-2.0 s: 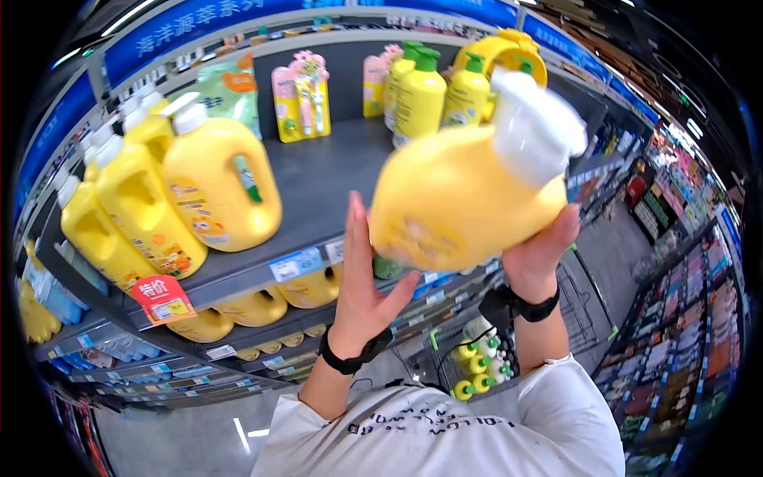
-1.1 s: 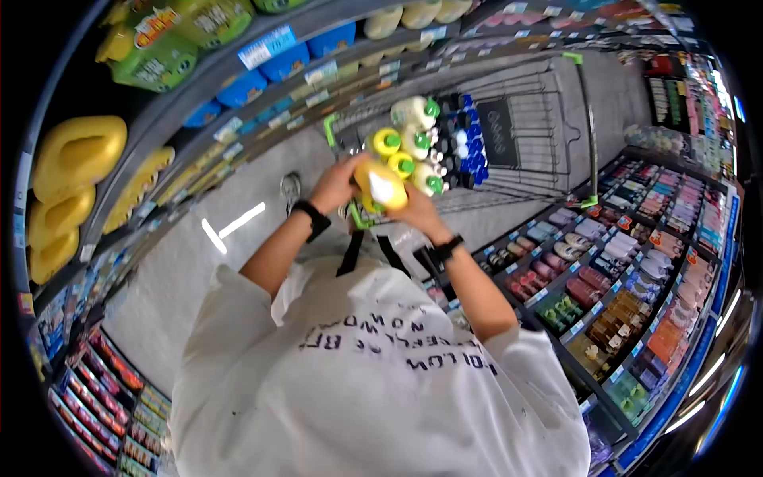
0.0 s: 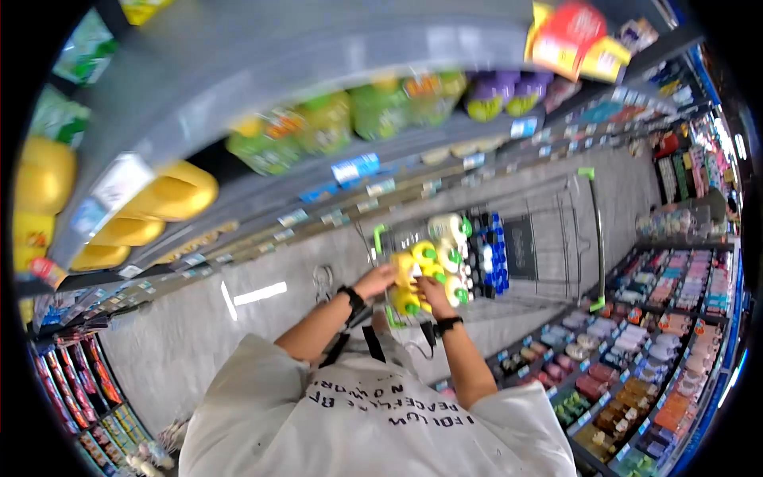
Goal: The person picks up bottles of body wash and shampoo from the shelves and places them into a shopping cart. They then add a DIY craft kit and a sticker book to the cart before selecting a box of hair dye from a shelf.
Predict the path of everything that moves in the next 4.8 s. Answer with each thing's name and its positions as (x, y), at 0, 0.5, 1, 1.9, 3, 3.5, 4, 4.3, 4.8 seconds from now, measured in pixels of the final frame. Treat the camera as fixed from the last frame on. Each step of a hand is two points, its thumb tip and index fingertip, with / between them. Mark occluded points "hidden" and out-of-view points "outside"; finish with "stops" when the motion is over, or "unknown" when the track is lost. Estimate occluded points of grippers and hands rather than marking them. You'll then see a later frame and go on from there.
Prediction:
wide yellow pump jug: hidden hidden hidden (255, 281) (401, 245) (399, 245) (352, 302) stops
wire shopping cart with green corners: (489, 256) (489, 256) (489, 256) (489, 256) (489, 256) (489, 256) (480, 264) (482, 268) (466, 272)
left hand: (396, 275)/(402, 269) (126, 273)/(127, 256) unknown
right hand: (419, 275)/(414, 275) (201, 239)/(197, 225) unknown

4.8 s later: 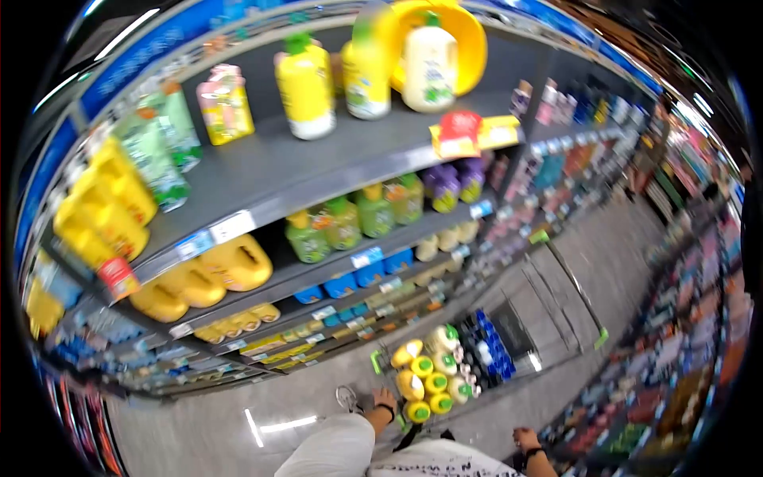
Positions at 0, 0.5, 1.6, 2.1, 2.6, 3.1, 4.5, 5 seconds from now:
wire shopping cart with green corners: (477, 346) (468, 367) (463, 372) (456, 373) (445, 378) (418, 387) (355, 395) (355, 404)
left hand: (391, 404)/(392, 394) (371, 445)/(370, 432) (352, 448)/(348, 437) (397, 458)/(394, 448) (377, 464)/(368, 449) (314, 449)/(311, 445) (204, 401)/(205, 392) (100, 362)/(102, 340)
right hand: (515, 427)/(513, 427) (492, 405)/(492, 396) (536, 445)/(535, 434) (575, 363)/(587, 348) (563, 377)/(578, 367) (537, 400)/(540, 400) (385, 389)/(397, 377) (74, 213)/(88, 177)

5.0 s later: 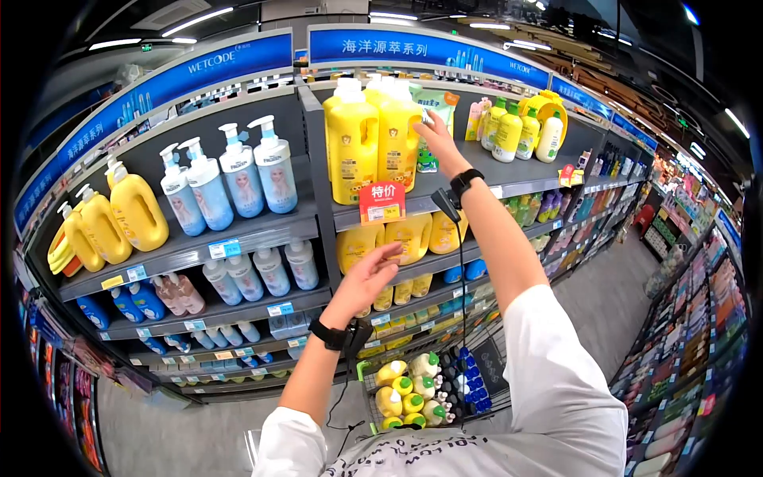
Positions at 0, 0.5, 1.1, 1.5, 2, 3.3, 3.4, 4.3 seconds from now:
tall yellow pump bottle: (399, 141) (406, 143) (508, 203) (472, 391) (497, 404) stops
tall yellow pump bottle: (352, 143) (352, 143) (352, 143) (352, 143) (352, 143) (352, 143) (352, 143) (344, 128)
left hand: (396, 265)/(398, 242) (414, 204)/(397, 174) (490, 245)/(480, 190) (486, 379)/(483, 360) (512, 384)/(514, 370) (341, 315)/(343, 306) (331, 274)/(335, 261) (375, 158)/(327, 128)
right hand: (416, 120)/(426, 106) (427, 109)/(417, 120) (533, 229)/(522, 204) (492, 377)/(487, 375) (514, 390)/(519, 382) (564, 352)/(558, 339) (563, 311)/(556, 297) (364, 114)/(358, 122)

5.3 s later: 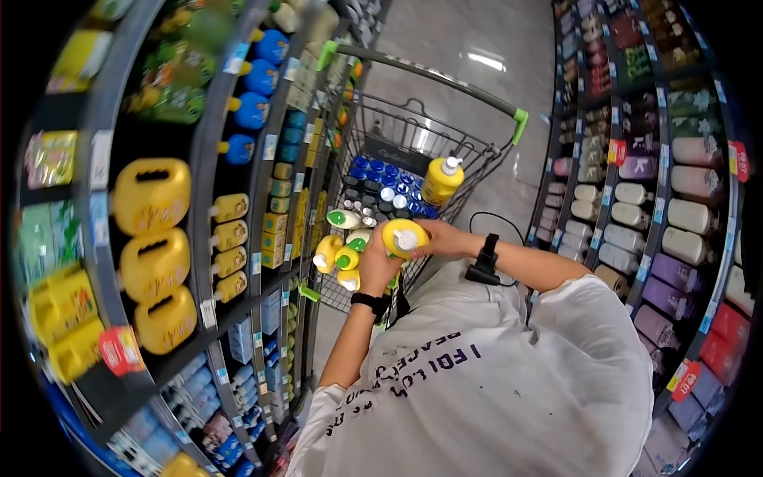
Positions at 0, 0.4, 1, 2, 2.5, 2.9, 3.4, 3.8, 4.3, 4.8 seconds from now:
tall yellow pump bottle: (403, 238) (398, 184) (398, 168) (392, 252) stops
wire shopping cart with green corners: (393, 191) (393, 191) (393, 191) (385, 186) (380, 194) (375, 217) (369, 245) (365, 253) (379, 256) (379, 256)
left hand: (404, 251)/(387, 220) (402, 190)/(393, 164) (405, 161)/(401, 156) (400, 289)/(395, 286) (403, 301)/(395, 296) unknown
right hand: (411, 254)/(407, 233) (398, 192)/(396, 170) (407, 157)/(405, 149) (476, 89)/(481, 86) (463, 116)/(475, 105) unknown

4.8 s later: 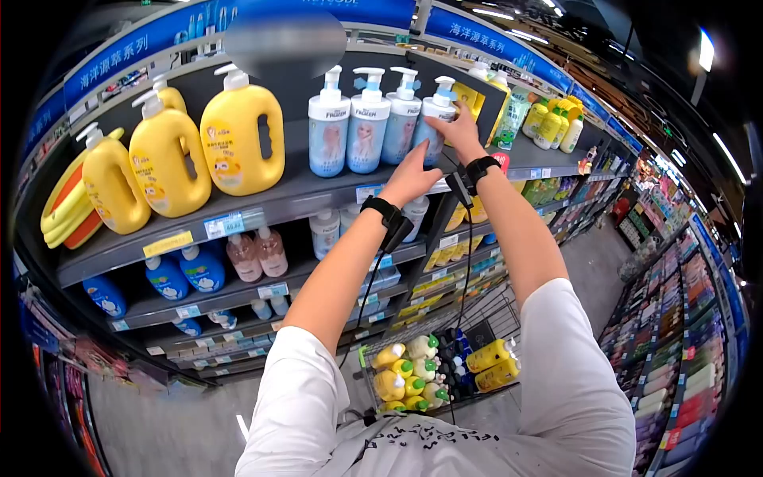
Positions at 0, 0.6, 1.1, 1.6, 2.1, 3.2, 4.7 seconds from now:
light blue Frozen pump bottle: (434, 125) (472, 292) (481, 357) (480, 340) stops
light blue Frozen pump bottle: (328, 131) hidden hidden hidden hidden (328, 124) (474, 333)
left hand: (437, 169)/(424, 136) (468, 312)/(464, 274) (479, 363)/(488, 339) (491, 338)/(492, 322) (481, 339)/(481, 321) (335, 145)/(301, 111) (483, 342)/(481, 323)
right hand: (427, 118)/(451, 101) (476, 304)/(479, 273) (482, 359)/(492, 344) (470, 349)/(472, 351) (476, 349)/(476, 350) (349, 162)/(356, 130) (487, 339)/(495, 331)

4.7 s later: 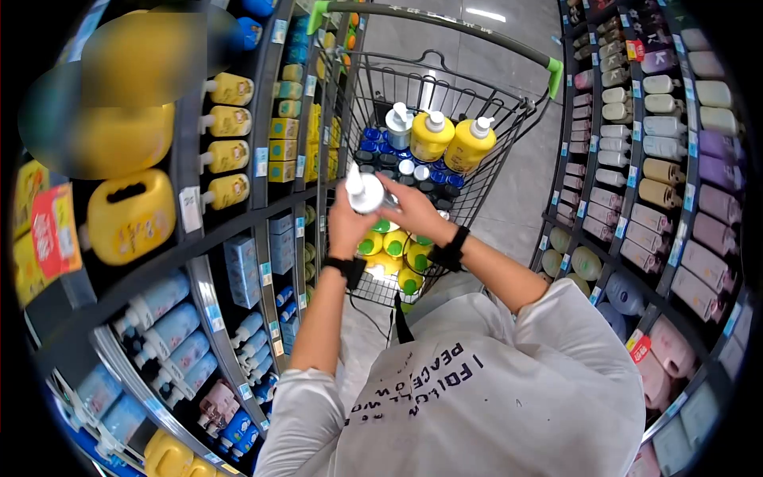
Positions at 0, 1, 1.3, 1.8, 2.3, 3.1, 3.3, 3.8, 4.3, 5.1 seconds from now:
light blue Frozen pump bottle: (364, 193) (373, 127) stops
wire shopping cart with green corners: (411, 167) (411, 167) (410, 157) (398, 159) (396, 193) (412, 170) (406, 165) (390, 165) (388, 192) (385, 236)
left hand: (383, 205)/(354, 178) (375, 177)/(361, 165) (392, 289)/(387, 288) (401, 294)/(393, 283) (429, 326)/(414, 310) (423, 313)/(408, 307) (427, 303)/(425, 301) (403, 292)/(403, 290) unknown
right hand: (380, 209)/(380, 171) (411, 172)/(407, 169) (425, 208)/(425, 209) (427, 264)/(417, 257) (422, 238)/(414, 235) (324, 152)/(314, 154) (489, 16)/(471, 18) (519, 36)/(520, 44) unknown

